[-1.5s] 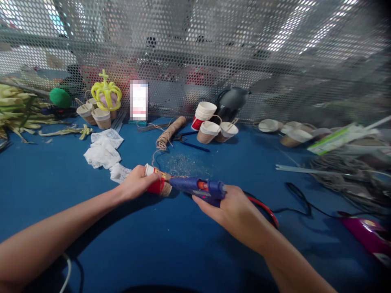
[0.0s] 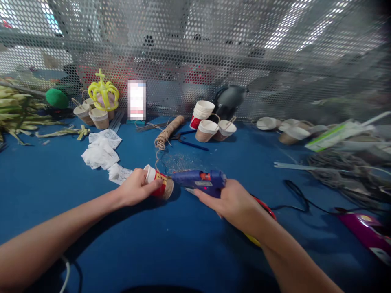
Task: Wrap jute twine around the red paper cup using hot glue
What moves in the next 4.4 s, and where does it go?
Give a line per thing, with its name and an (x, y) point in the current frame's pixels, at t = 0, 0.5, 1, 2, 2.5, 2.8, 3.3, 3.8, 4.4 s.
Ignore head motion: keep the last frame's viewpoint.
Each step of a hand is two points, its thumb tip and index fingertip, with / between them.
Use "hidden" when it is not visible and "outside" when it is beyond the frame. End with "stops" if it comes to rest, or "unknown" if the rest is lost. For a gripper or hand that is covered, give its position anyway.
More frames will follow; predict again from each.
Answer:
blue hot glue gun: (200, 181) (202, 183) (201, 188) (197, 193) (201, 187) (201, 183) (200, 181) (197, 179) (209, 156)
left hand: (162, 180)/(154, 190) (162, 179)/(155, 190) (162, 178)/(159, 187) (163, 176)/(159, 187) (161, 178)/(161, 185) (162, 179)/(158, 189) stops
right hand: (197, 188)/(207, 201) (199, 189)/(203, 199) (202, 193)/(198, 202) (198, 199)/(196, 208) (200, 194)/(197, 200) (199, 189)/(195, 193) (196, 188)/(196, 192) (193, 187)/(205, 201) (204, 160)/(204, 171)

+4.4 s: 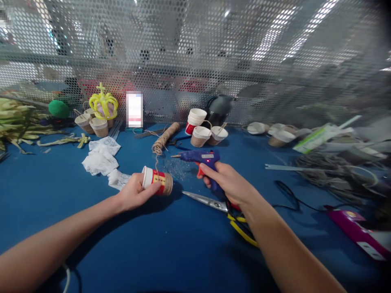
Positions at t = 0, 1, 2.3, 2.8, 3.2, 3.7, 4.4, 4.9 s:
red paper cup: (158, 181) (160, 183) (160, 192) (160, 191) (160, 191) (160, 192) (160, 191) (152, 179)
jute twine strand: (156, 162) (166, 164) (169, 170) (169, 170) (169, 171) (168, 169) (166, 169) (153, 160)
left hand: (160, 183)/(154, 193) (162, 182)/(159, 191) (163, 186)/(152, 194) (164, 188)/(156, 197) (163, 193)/(153, 202) (161, 196)/(150, 206) (160, 197)/(151, 207) (154, 168)/(159, 172)
right hand: (198, 163)/(199, 174) (163, 162)/(163, 164) (167, 161)/(169, 168) (166, 163)/(169, 170) (165, 167)/(168, 174) (165, 169)/(168, 175) (163, 173)/(167, 178) (168, 164)/(173, 174)

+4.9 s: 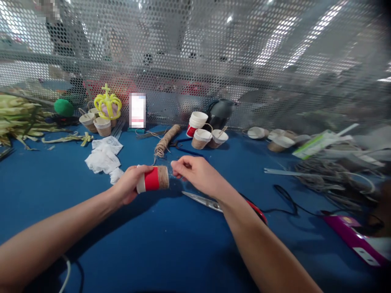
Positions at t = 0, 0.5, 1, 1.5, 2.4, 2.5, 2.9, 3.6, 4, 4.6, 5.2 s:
red paper cup: (153, 178) (151, 177) (152, 176) (152, 177) (156, 188) stops
blue hot glue gun: (205, 162) (205, 162) (205, 162) (205, 162) (205, 162) (205, 162) (205, 162) (207, 152) (202, 177) (197, 192) (195, 192)
left hand: (156, 167)/(160, 172) (155, 166)/(159, 169) (155, 167)/(159, 170) (155, 168)/(159, 170) (163, 176)/(159, 185) (163, 178)/(158, 186) (161, 179)/(154, 189) (161, 182)/(152, 192) (160, 179)/(150, 189) (160, 178)/(160, 187) (161, 177)/(160, 187)
right hand: (170, 164)/(174, 174) (161, 178)/(164, 178) (161, 177)/(164, 179) (162, 176)/(167, 179) (167, 201)/(169, 203) (166, 203)/(168, 206) (194, 170)/(195, 174) (204, 168)/(206, 168) (196, 192)/(191, 191) (189, 201)/(192, 204) (191, 199)/(193, 203)

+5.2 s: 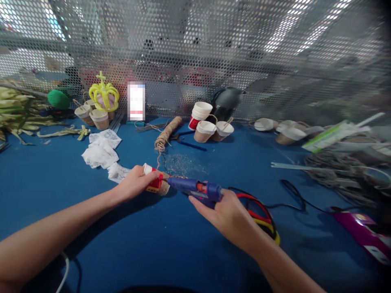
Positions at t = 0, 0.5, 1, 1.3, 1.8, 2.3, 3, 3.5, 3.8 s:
right hand: (192, 195)/(195, 199) (191, 193)/(191, 194) (191, 194)/(194, 198) (192, 194)/(194, 199) (192, 194)/(194, 200) (194, 194)/(193, 200) (197, 200)/(192, 206) (198, 198)/(193, 205) (195, 201)/(198, 209)

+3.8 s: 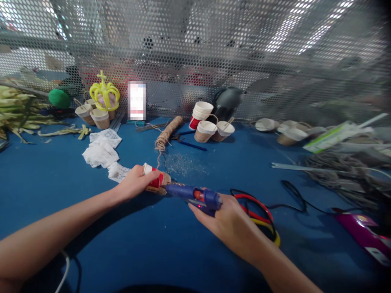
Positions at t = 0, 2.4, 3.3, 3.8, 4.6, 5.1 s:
blue hot glue gun: (197, 195) (201, 187) (202, 188) (203, 190) (202, 185) (202, 184)
right hand: (195, 201)/(198, 209) (200, 195)/(193, 198) (200, 197)/(195, 200) (199, 199)/(196, 202) (196, 192)/(197, 202) (197, 193)/(197, 201)

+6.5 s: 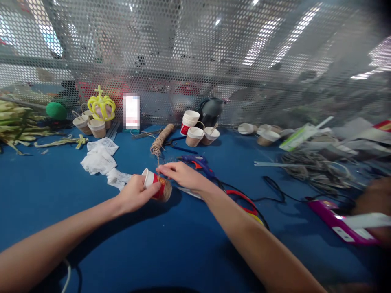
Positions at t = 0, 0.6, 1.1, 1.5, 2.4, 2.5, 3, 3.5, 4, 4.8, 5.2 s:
red paper cup: (157, 186) (157, 185) (159, 190) (161, 191) (162, 190) (162, 190) (161, 189) (161, 190) (154, 179) stops
jute twine strand: (158, 166) (172, 170) (173, 170) (171, 171) (170, 171) (170, 171) (168, 170) (167, 170) (154, 160) stops
left hand: (160, 183)/(152, 195) (161, 179)/(161, 183) (164, 182)/(159, 189) (165, 186)/(159, 194) (164, 190)/(160, 198) (164, 190)/(160, 199) (163, 191)/(160, 200) (164, 192)/(159, 200) (158, 171)/(160, 175) (158, 169)/(164, 169) (159, 169)/(164, 168)
right hand: (162, 166)/(164, 173) (171, 164)/(172, 165) (172, 161)/(173, 162) (170, 162)/(171, 164) (167, 169)/(167, 170) (167, 169)/(167, 171) (166, 171)/(166, 172) (165, 172)/(165, 173) (172, 159)/(173, 165) (167, 180)/(170, 176) (167, 180)/(170, 178)

